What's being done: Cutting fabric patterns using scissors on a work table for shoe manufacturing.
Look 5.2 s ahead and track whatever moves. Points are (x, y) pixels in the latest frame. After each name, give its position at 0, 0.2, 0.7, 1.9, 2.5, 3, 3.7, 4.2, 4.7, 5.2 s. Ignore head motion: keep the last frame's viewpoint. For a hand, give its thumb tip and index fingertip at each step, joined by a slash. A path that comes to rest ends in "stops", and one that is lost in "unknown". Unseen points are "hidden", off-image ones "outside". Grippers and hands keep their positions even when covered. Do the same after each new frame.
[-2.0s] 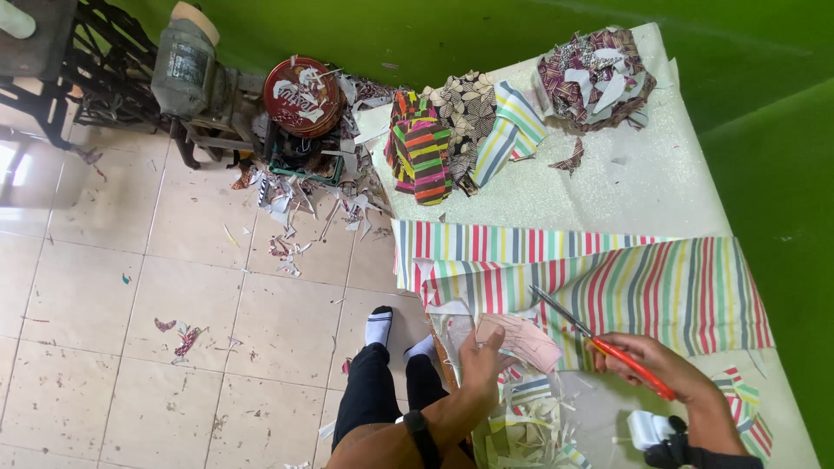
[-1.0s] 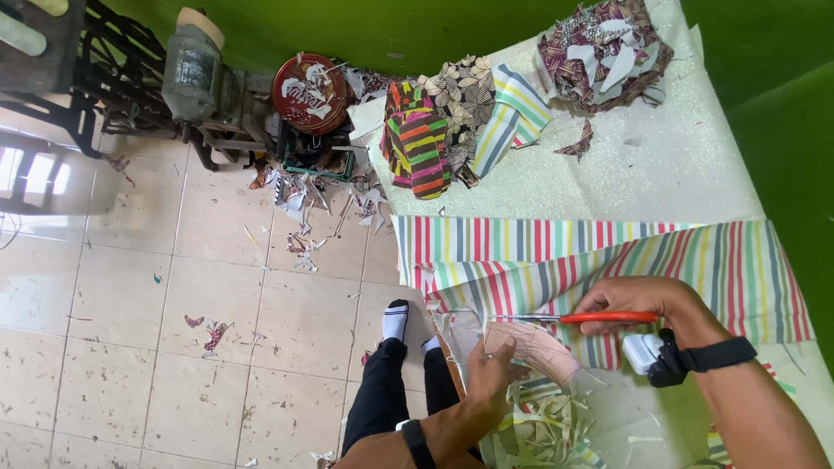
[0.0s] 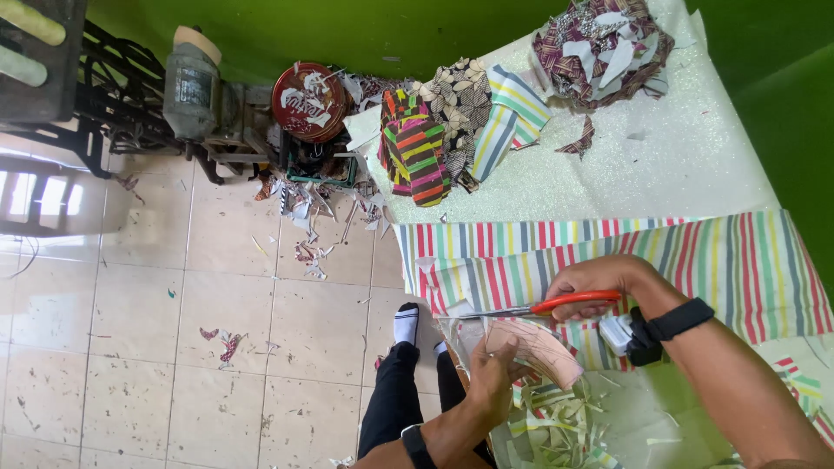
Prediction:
scissors with red and yellow handles: (537, 309) (525, 313) (636, 332) outside outside outside outside outside outside outside
pink pattern template with striped fabric piece: (536, 348) (540, 354) (562, 342) (601, 464) outside outside outside outside outside outside
long striped fabric strip: (623, 263) (626, 266) (588, 294) stops
left hand: (514, 340)/(520, 332) (518, 342)/(522, 333) (545, 324)/(550, 313) (583, 443)/(594, 433) outside/(567, 459) outside outside outside outside outside
right hand: (553, 322)/(555, 324) (542, 326)/(551, 324) (626, 364)/(622, 341) outside outside outside outside outside outside outside

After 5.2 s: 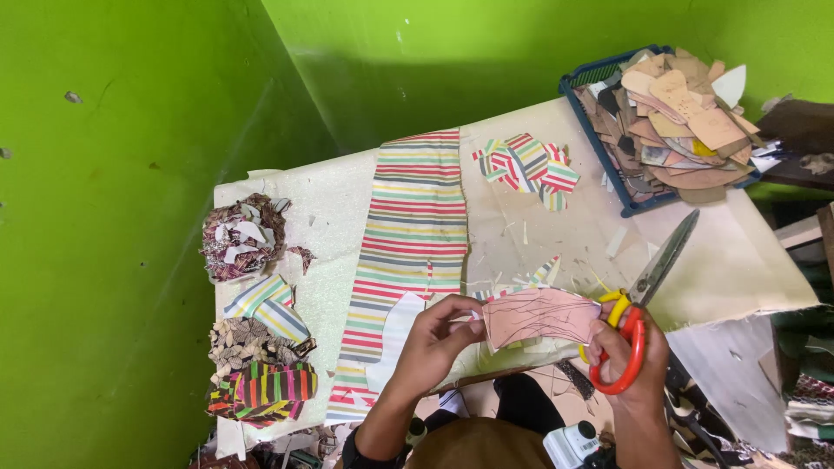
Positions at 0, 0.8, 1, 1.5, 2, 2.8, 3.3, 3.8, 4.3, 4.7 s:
scissors with red and yellow handles: (633, 307) (625, 308) (626, 307) (625, 306) (624, 312) (630, 313) (637, 301) (633, 324) (614, 314) (575, 314)
pink pattern template with striped fabric piece: (538, 317) (528, 314) (527, 315) (526, 314) (532, 318) (531, 318) (541, 321) (546, 352) (536, 344) (515, 351)
left hand: (476, 322)/(483, 312) (464, 316)/(485, 296) (464, 316)/(485, 298) (460, 310)/(465, 305) (461, 320)/(470, 322) (475, 311)/(462, 308) (482, 327)/(489, 317) (505, 361)/(476, 359) (499, 362)/(515, 317) (480, 379)/(528, 341)
right hand: (595, 326)/(606, 308) (587, 321)/(600, 305) (587, 321)/(601, 304) (585, 324)/(598, 307) (588, 327)/(599, 311) (592, 333)/(602, 311) (600, 322)/(612, 302) (603, 341)/(614, 317) (587, 331)/(597, 310) (558, 329)/(565, 308)

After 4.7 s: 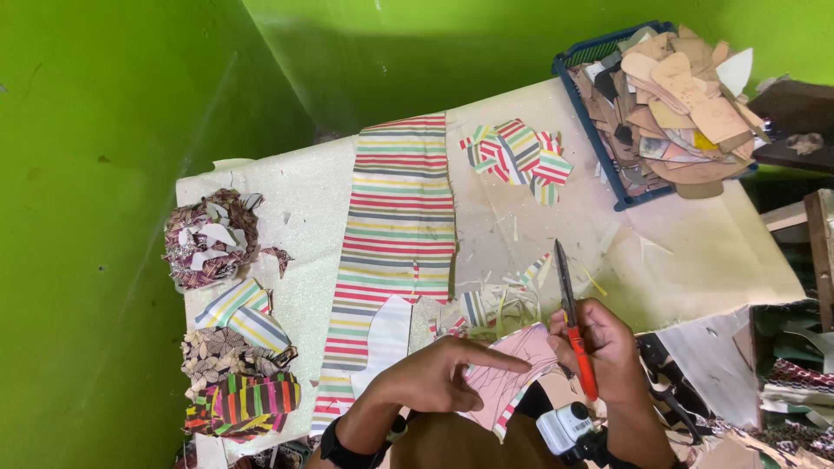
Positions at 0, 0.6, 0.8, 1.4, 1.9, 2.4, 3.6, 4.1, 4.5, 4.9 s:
scissors with red and yellow handles: (573, 326) (553, 337) (526, 352) (503, 357) (495, 356) (491, 351) (490, 363) (494, 373) (499, 369) (501, 378)
pink pattern template with striped fabric piece: (511, 371) (465, 310) (416, 290) (398, 289) (401, 292) (395, 289) (407, 309) (414, 316) (410, 321) (423, 330)
left hand: (475, 408)/(527, 368) (477, 360)/(472, 288) (444, 337)/(414, 268) (427, 331)/(390, 268) (429, 331)/(393, 268) (423, 328)/(388, 267) (440, 349)/(401, 282) (442, 360)/(406, 293) (444, 367)/(406, 300) (456, 375)/(417, 307)
right hand: (555, 342)/(562, 320) (535, 366)/(531, 325) (522, 392)/(505, 337) (509, 349)/(491, 361) (496, 361)/(484, 366) (493, 370)/(486, 371) (488, 425)/(485, 383) (508, 449)/(488, 387) (506, 441)/(499, 390) (515, 454)/(494, 389)

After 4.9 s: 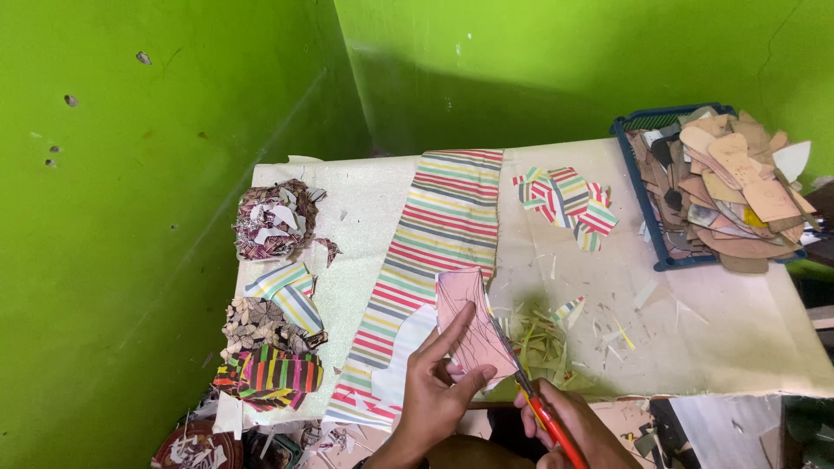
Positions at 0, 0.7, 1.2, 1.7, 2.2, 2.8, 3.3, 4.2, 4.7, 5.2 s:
scissors with red and yellow handles: (530, 393) (526, 396) (524, 391) (551, 387) (531, 354) (505, 379) (520, 404) (533, 418) (554, 430) (542, 434)
pink pattern template with striped fabric piece: (470, 326) (465, 334) (462, 333) (463, 334) (471, 335) (460, 370) (434, 367) (475, 381) (507, 380) (502, 385)
left hand: (494, 374)/(468, 304) (492, 382)/(464, 311) (486, 382)/(460, 311) (486, 381)/(460, 315) (486, 376)/(467, 320) (446, 361)/(449, 342) (419, 353)/(422, 337) (463, 363)/(464, 346) (497, 358)/(498, 346) (491, 362)/(492, 352)
right hand: (537, 464)/(518, 406) (524, 458)/(519, 413) (520, 440)/(520, 411) (530, 419)/(533, 392) (499, 370)/(514, 350) (489, 401)/(492, 376) (525, 433)/(517, 398) (541, 423)/(525, 439) (552, 457)/(532, 413) (532, 451)/(529, 450)

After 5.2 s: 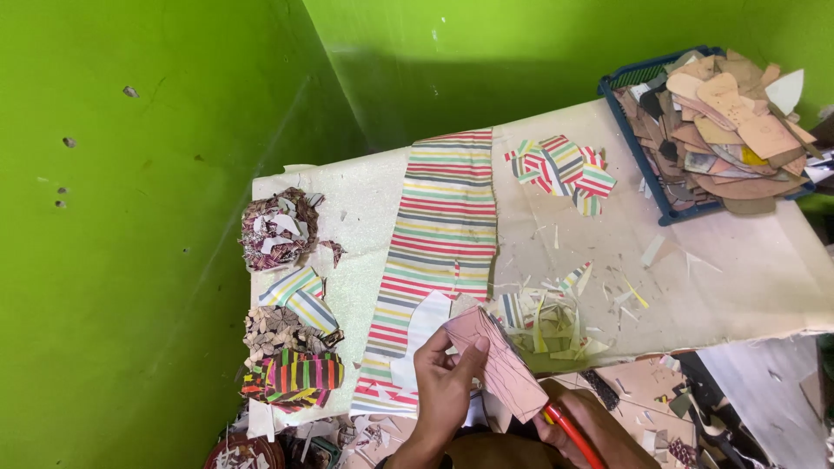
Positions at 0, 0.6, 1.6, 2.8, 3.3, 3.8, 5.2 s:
scissors with red and yellow handles: (547, 404) (539, 405) (539, 392) (530, 370) (529, 354) (568, 331) (657, 292)
pink pattern template with striped fabric piece: (496, 361) (491, 372) (495, 359) (490, 345) (494, 342) (520, 328) (666, 288)
left hand: (484, 340)/(485, 330) (475, 347)/(477, 334) (485, 335)/(471, 316) (481, 320)/(466, 304) (489, 317)/(476, 299) (514, 308)/(499, 288) (654, 264)/(621, 238)
right hand: (537, 421)/(537, 421) (524, 425)/(508, 373) (531, 415)/(515, 377) (514, 405)/(519, 363) (529, 389)/(524, 357) (562, 355)/(568, 344) (665, 314)/(658, 303)

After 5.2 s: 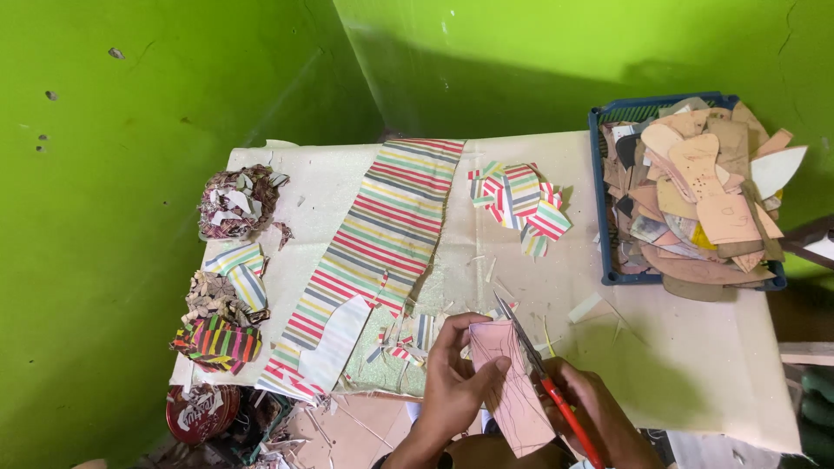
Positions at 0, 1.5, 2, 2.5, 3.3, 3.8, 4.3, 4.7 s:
scissors with red and yellow handles: (542, 375) (543, 343) (448, 335) (429, 346) (481, 348) (479, 336) (515, 333) (558, 358)
pink pattern template with striped fabric piece: (509, 387) (421, 376) (385, 396) (367, 392) (406, 338) (416, 319) (455, 313) (465, 301)
left hand: (506, 359)/(489, 321) (414, 353)/(405, 329) (378, 386)/(386, 356) (352, 385)/(357, 347) (365, 341)/(373, 317) (395, 315)/(404, 304) (442, 310)/(449, 317) (460, 302)/(466, 314)
right hand: (540, 401)/(540, 387) (546, 371)/(555, 345) (442, 356)/(444, 320) (419, 371)/(427, 340) (456, 360)/(475, 346) (454, 346)/(478, 336) (490, 343)/(513, 328) (553, 378)/(544, 347)

